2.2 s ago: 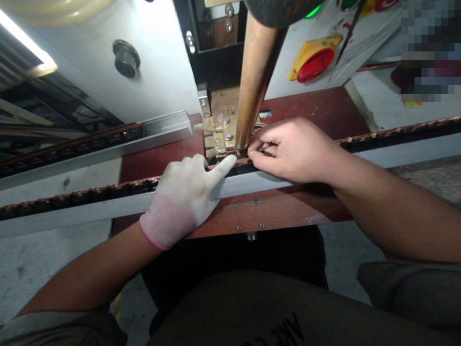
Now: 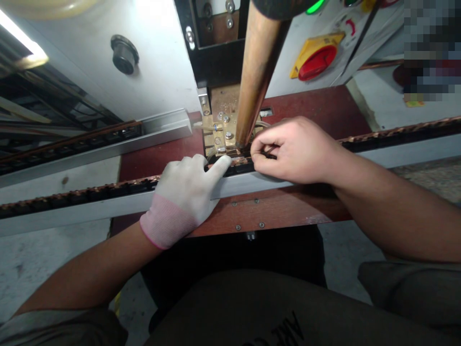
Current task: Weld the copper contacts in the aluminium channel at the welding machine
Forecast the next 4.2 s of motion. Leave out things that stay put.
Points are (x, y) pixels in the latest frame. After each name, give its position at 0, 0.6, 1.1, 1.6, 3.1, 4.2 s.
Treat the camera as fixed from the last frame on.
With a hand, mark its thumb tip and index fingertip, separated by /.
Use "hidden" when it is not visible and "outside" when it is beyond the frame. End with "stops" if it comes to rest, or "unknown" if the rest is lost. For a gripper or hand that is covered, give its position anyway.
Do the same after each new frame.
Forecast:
left hand: (215, 184)/(222, 159) (213, 184)/(217, 159) (230, 189)/(210, 171) (231, 186)/(215, 154) (218, 185)/(203, 177) (222, 188)/(212, 161)
right hand: (255, 156)/(254, 166) (253, 154)/(247, 164) (253, 149)/(248, 159) (252, 144)/(245, 148) (262, 147)/(256, 152) (259, 149)/(252, 159)

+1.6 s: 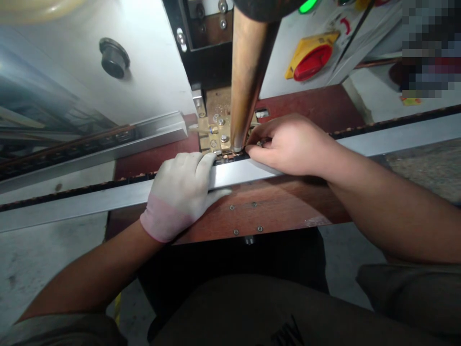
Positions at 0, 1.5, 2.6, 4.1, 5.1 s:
aluminium channel with copper contacts: (236, 172) (234, 181) stops
left hand: (229, 189)/(211, 157) (215, 189)/(200, 181) (219, 192)/(208, 164) (220, 192)/(206, 170) (221, 192)/(207, 165)
right hand: (249, 147)/(242, 151) (258, 149)/(252, 155) (255, 152)/(249, 162) stops

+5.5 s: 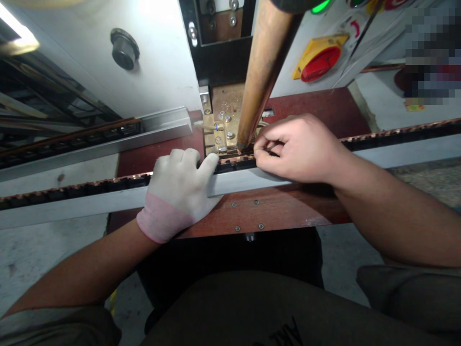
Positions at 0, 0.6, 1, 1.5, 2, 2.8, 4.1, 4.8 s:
left hand: (223, 189)/(212, 161) (223, 187)/(206, 169) (224, 187)/(209, 172) (224, 188)/(208, 171) (227, 189)/(222, 158) (231, 191)/(229, 157) (230, 189)/(217, 159) (226, 182)/(207, 164)
right hand: (257, 151)/(254, 160) (254, 148)/(252, 158) (252, 148)/(252, 157) (256, 148)/(251, 158) (254, 148)/(254, 159) (253, 149)/(244, 156) (256, 152)/(252, 156) (257, 147)/(255, 147)

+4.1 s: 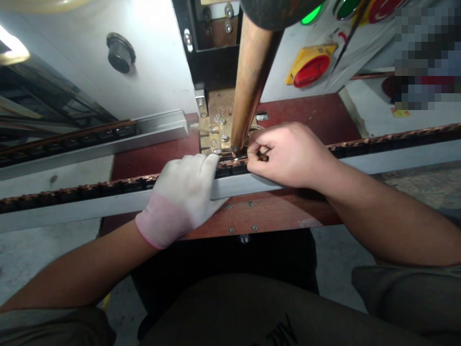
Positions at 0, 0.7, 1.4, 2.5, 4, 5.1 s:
aluminium channel with copper contacts: (233, 181) (234, 172) (231, 171) (231, 182) stops
left hand: (225, 191)/(213, 161) (221, 184)/(203, 166) (190, 189)/(175, 173) (201, 194)/(187, 175) (209, 194)/(187, 176) (205, 193)/(191, 173)
right hand: (250, 155)/(247, 159) (251, 150)/(250, 150) (253, 148)/(249, 148) (251, 151)/(249, 161) (252, 148)/(260, 158) (251, 151)/(249, 162)

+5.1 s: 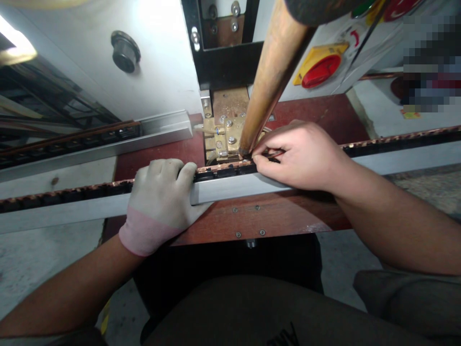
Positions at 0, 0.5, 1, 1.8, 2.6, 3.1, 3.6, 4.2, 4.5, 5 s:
left hand: (210, 196)/(196, 175) (212, 196)/(192, 176) (212, 197)/(193, 175) (206, 196)/(192, 176) (208, 196)/(192, 176) (210, 196)/(192, 176) (211, 194)/(192, 173) (211, 191)/(194, 172) (212, 192)/(195, 171) (196, 193)/(175, 175)
right hand: (258, 154)/(256, 165) (257, 156)/(259, 168) (256, 158)/(246, 166) (252, 164)/(241, 171) (253, 161)/(246, 163) (256, 154)/(251, 165) (254, 152)/(250, 161) (251, 150)/(245, 153) (253, 147)/(248, 154) (255, 149)/(250, 154)

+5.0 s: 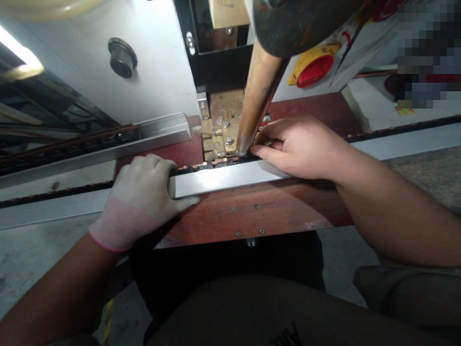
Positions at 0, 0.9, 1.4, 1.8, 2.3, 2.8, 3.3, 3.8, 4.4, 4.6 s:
aluminium channel with copper contacts: (233, 175) (235, 185) stops
thin brazing wire: hidden (254, 158) (244, 161) (246, 160) (250, 160) (251, 159) (250, 159) (250, 160) stops
left hand: (196, 194)/(175, 177) (209, 196)/(192, 181) (214, 196)/(190, 184) (216, 197)/(197, 173) (233, 196)/(224, 165) stops
right hand: (252, 149)/(248, 154) (259, 154)/(256, 160) (253, 151)/(266, 163) (254, 154)/(249, 162) (257, 152)/(256, 160) (257, 153)/(257, 158) (257, 154)/(257, 160) (257, 160)/(254, 169) (254, 159)/(243, 168) (251, 159)/(245, 167)

